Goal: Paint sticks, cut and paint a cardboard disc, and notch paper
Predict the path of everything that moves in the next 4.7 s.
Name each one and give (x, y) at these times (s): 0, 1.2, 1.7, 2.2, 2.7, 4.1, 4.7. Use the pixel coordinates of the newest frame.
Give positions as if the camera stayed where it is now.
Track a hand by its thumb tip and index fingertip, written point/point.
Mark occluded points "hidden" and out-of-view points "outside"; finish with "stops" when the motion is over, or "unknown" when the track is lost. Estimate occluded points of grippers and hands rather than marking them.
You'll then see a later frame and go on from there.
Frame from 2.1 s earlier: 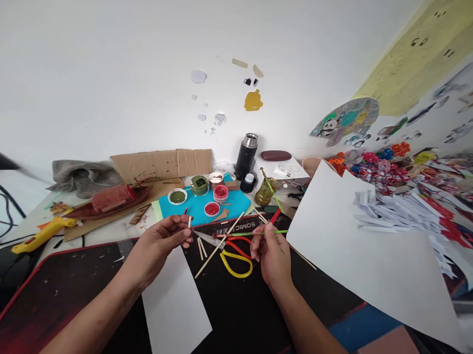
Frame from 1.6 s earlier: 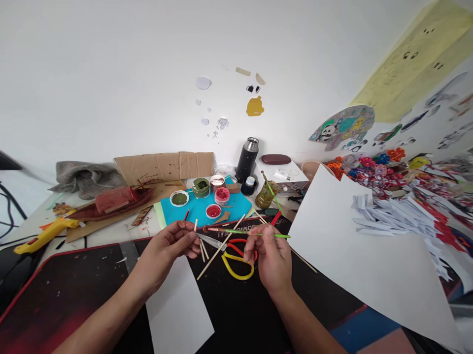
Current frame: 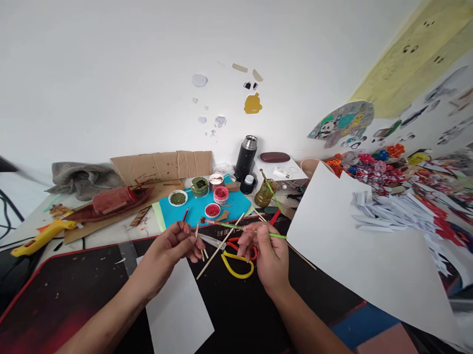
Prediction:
left hand: (204, 233)/(190, 237) (203, 237)/(190, 238) (202, 236)/(187, 236) (206, 237)/(185, 236) (207, 242)/(185, 237) (205, 233)/(186, 239) (202, 235)/(194, 235)
right hand: (260, 224)/(243, 233) (262, 221)/(245, 231) (263, 222)/(245, 233) (258, 223)/(241, 234) (259, 221)/(242, 232) (260, 221)/(243, 232) (241, 225)/(231, 230)

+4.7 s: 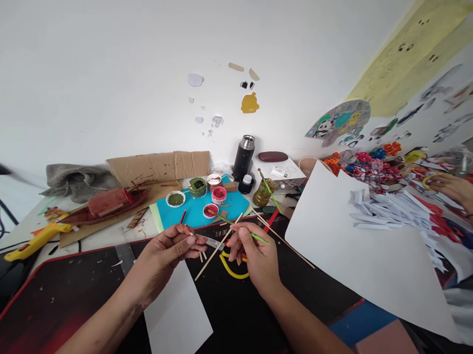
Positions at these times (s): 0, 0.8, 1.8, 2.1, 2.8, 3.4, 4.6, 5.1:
green-handled paintbrush: (238, 226) (234, 228) (235, 230) (236, 230) (234, 230) (218, 222) (219, 227) (224, 226)
short wooden stick: (191, 233) (179, 226) (181, 227) (181, 227) (182, 227) (193, 228) (207, 235) (201, 232)
left hand: (199, 236)/(191, 236) (187, 229)/(182, 231) (181, 230)/(180, 231) (181, 231)/(180, 231) (185, 230)/(180, 231) (200, 233)/(190, 240) (211, 237)/(202, 246) (192, 234)/(183, 237)
right hand: (239, 226)/(229, 230) (257, 222)/(234, 234) (252, 225)/(232, 238) (251, 225)/(233, 237) (251, 223)/(234, 236) (211, 231)/(208, 231) (212, 237)/(207, 240) (218, 235)/(214, 239)

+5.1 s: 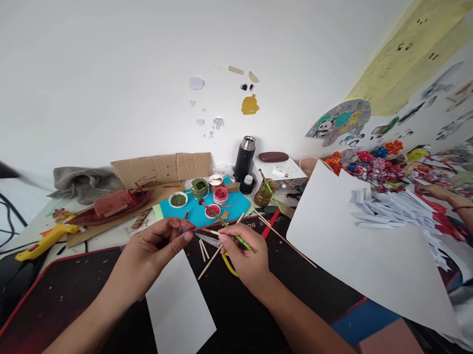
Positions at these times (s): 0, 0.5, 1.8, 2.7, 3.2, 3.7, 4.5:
green-handled paintbrush: (226, 225) (225, 230) (240, 229) (230, 235) (233, 233) (234, 233) (229, 239)
short wooden stick: (204, 231) (203, 235) (188, 227) (181, 227) (183, 226) (182, 224) (180, 217)
left hand: (195, 233)/(187, 236) (194, 234)/(187, 242) (183, 229)/(178, 230) (177, 228)/(177, 227) (176, 229)/(176, 228) (176, 227)/(174, 227) (180, 213)/(171, 220)
right hand: (220, 235)/(217, 238) (217, 238)/(213, 241) (247, 230)/(230, 232) (240, 235)/(222, 242) (242, 231)/(224, 239) (245, 231)/(227, 240) (235, 242)/(219, 246)

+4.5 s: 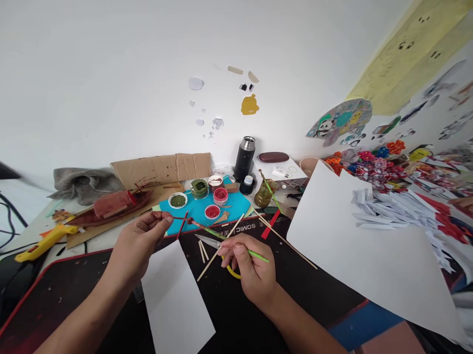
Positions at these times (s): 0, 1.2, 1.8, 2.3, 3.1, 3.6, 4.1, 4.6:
green-handled paintbrush: (228, 241) (231, 240) (226, 242) (234, 236) (240, 236) (241, 237) (241, 240) (236, 240)
short wooden stick: (179, 218) (176, 217) (176, 220) (182, 232) (194, 248) (194, 250) stops
left hand: (179, 214)/(170, 221) (175, 216)/(167, 222) (176, 218)/(168, 223) (174, 235)/(174, 235) (174, 264)/(193, 265) (181, 268)/(196, 265) stops
right hand: (234, 243)/(218, 248) (236, 243)/(219, 247) (236, 245)/(218, 249) (243, 237)/(226, 242) (256, 227)/(242, 241) (257, 226)/(243, 243) (256, 226)/(244, 243) (250, 226)/(238, 243)

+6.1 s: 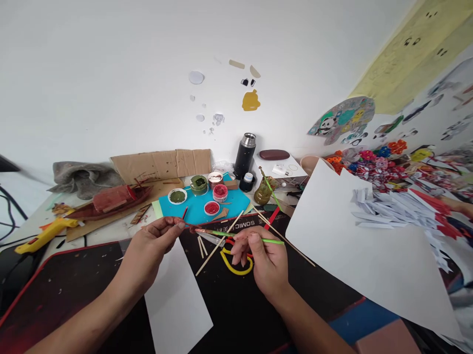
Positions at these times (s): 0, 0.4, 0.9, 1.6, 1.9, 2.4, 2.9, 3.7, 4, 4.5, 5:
green-handled paintbrush: (236, 236) (237, 237) (236, 235) (230, 232) (224, 233) (225, 233) (227, 233) (225, 234) (232, 232) (233, 241) (232, 237)
short wooden stick: (192, 226) (191, 226) (185, 228) (190, 232) (200, 235) (206, 238) (206, 239) (204, 242) (196, 238) (186, 224) (187, 226)
left hand: (190, 220)/(184, 227) (191, 221)/(183, 225) (182, 225)/(175, 231) (190, 230)/(181, 231) (194, 231)/(187, 233) (199, 234)/(194, 236) (199, 239)/(198, 233) (198, 242)/(194, 250) (192, 239)/(186, 247) (182, 227)/(181, 226) (182, 228)/(182, 228)
right hand: (251, 231)/(234, 241) (253, 231)/(235, 242) (255, 228)/(237, 239) (228, 237)/(218, 236) (213, 245)/(210, 242) (217, 243)/(213, 247) (220, 242)/(215, 245) (216, 243)/(212, 246) (230, 237)/(221, 240) (243, 245)/(224, 250) (242, 239)/(224, 246)

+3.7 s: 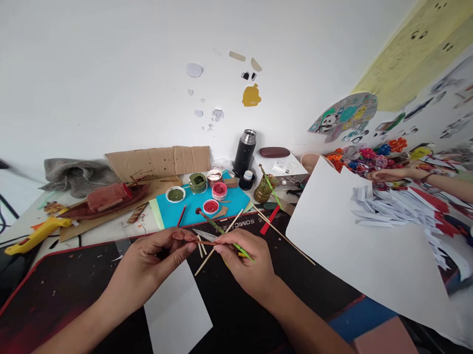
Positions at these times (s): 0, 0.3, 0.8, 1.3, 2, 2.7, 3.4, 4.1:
green-handled paintbrush: (225, 234) (233, 232) (234, 242) (233, 238) (237, 235) (240, 229) (242, 228) (243, 225)
short wooden stick: (203, 243) (195, 239) (184, 224) (185, 226) (158, 185) (174, 179) (170, 180) (167, 181)
left hand: (197, 243)/(193, 251) (190, 239)/(185, 248) (180, 227)/(179, 226) (181, 228)/(181, 228) (151, 187)/(147, 191) (172, 176)/(166, 178) (166, 176)/(159, 182) (125, 222)/(124, 233)
right hand: (216, 243)/(211, 246) (231, 237)/(221, 241) (244, 247)/(224, 252) (243, 240)/(224, 247) (246, 232)/(230, 240) (248, 227)/(233, 233) (250, 226)/(235, 235) (257, 219)/(243, 229)

